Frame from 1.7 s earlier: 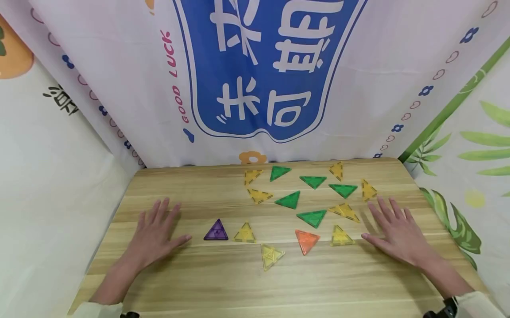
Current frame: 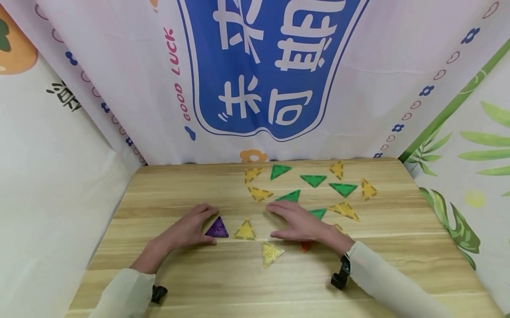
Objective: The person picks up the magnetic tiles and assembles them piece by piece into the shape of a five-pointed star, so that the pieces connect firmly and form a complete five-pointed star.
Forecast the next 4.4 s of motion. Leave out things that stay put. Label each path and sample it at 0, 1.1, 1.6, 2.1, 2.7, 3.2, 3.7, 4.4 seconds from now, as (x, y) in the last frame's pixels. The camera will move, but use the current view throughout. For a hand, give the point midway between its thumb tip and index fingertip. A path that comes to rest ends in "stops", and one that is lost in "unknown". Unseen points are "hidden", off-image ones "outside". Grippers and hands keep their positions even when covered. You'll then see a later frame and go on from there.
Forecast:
purple triangle tile: (218, 229) (220, 229) (223, 230) (226, 229) (228, 228) stops
yellow equilateral triangle tile: (271, 254) (271, 254) (271, 254) (271, 254) (270, 254) (271, 253) (266, 240) (255, 232)
left hand: (212, 225) (217, 227) (218, 227) (223, 227) (229, 229) stops
right hand: (261, 220) (242, 227) (236, 225) (238, 227) (258, 253) (259, 253) (256, 240) (246, 231)

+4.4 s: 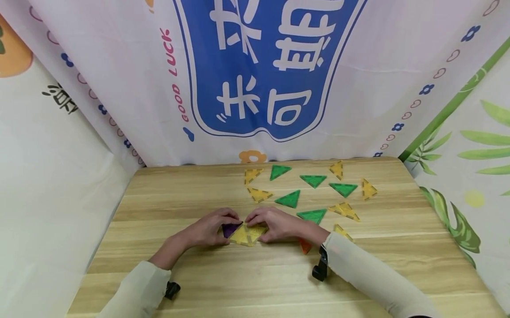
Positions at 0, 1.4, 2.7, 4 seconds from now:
purple triangle tile: (229, 230) (242, 216) (248, 221) (249, 222)
yellow equilateral triangle tile: (254, 233) (248, 240) (246, 249) (247, 250)
orange triangle tile: (305, 246) (306, 240) (267, 222) (261, 222)
right hand: (246, 232) (293, 241) (255, 223) (301, 232)

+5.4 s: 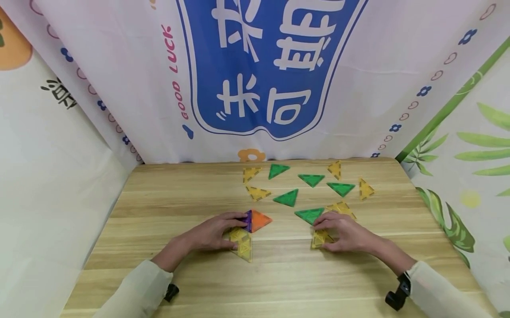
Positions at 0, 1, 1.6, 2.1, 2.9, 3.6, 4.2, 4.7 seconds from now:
purple triangle tile: (248, 220) (247, 221) (245, 220) (229, 220) (183, 226) (168, 225) (164, 225) (164, 225)
yellow equilateral triangle tile: (237, 234) (237, 235) (236, 235) (219, 235) (171, 240) (155, 239) stops
yellow equilateral triangle tile: (245, 248) (244, 249) (242, 249) (225, 249) (175, 255) (159, 254) (152, 249) (152, 249)
orange triangle tile: (260, 220) (260, 220) (255, 218) (239, 219) (193, 225) (178, 224) (185, 224) (185, 224)
yellow equilateral triangle tile: (320, 238) (267, 249) (255, 248) (238, 247) (190, 252) (173, 252) stops
left hand: (236, 235) (236, 235) (234, 234) (217, 235) (171, 240) (157, 240) (175, 222) (194, 208)
right hand: (310, 238) (257, 249) (250, 239) (237, 235) (190, 240) (175, 239) (210, 224) (264, 208)

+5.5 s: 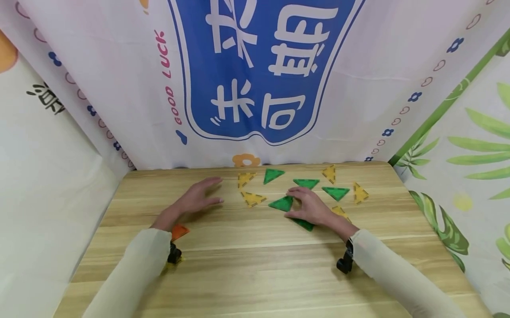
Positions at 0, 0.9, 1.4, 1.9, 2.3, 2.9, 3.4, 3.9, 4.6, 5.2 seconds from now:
amber right-triangle tile: (245, 179) (245, 179) (245, 179) (244, 179) (240, 180) (230, 187) (219, 204) (215, 214) (217, 220) (212, 220)
green right-triangle tile: (282, 204) (282, 204) (282, 204) (282, 205) (283, 204) (278, 208) (255, 214) (232, 223) (228, 225) (224, 222)
left hand: (215, 189) (232, 180) (234, 179) (235, 180) (231, 182) (220, 189) (208, 205) (205, 217) (209, 223) (206, 223)
right hand: (278, 204) (278, 204) (278, 204) (278, 204) (279, 204) (274, 207) (252, 213) (230, 222) (224, 222) (216, 218)

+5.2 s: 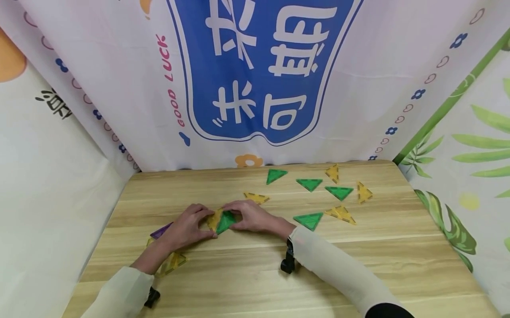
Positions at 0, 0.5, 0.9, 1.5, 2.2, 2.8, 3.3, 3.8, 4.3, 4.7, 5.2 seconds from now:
amber right-triangle tile: (256, 198) (256, 198) (256, 198) (256, 198) (255, 200) (255, 199) (250, 202) (246, 205) stops
green right-triangle tile: (310, 220) (310, 220) (310, 220) (306, 219) (307, 220) (304, 223) (295, 217) (280, 208) (267, 206) (264, 207) (258, 206)
left hand: (209, 224) (216, 212) (232, 205) (247, 201) (249, 201) (245, 201) (240, 200) (235, 201) (238, 202) stops
right hand: (219, 219) (233, 217) (261, 215) (301, 216) (306, 221) (303, 222) (294, 214) (277, 205) (264, 202) (260, 203) (254, 205)

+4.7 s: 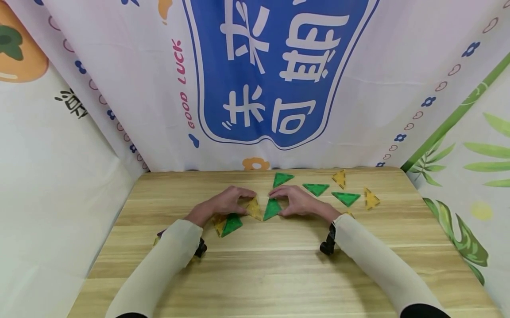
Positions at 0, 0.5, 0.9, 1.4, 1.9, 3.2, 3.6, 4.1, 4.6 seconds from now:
green right-triangle tile: (281, 178) (281, 178) (281, 178) (281, 178) (281, 178) (282, 188) (282, 188) (281, 189) (277, 190)
amber right-triangle tile: (350, 215) (350, 215) (350, 215) (350, 215) (350, 215) (348, 226) (347, 227) (332, 217) (309, 204)
left hand: (246, 205) (247, 206) (248, 207) (258, 191) (271, 184) (277, 197) (276, 196) (275, 193) (271, 194)
right hand: (266, 206) (261, 207) (260, 208) (279, 203) (314, 208) (341, 230) (342, 233) (328, 223) (303, 208)

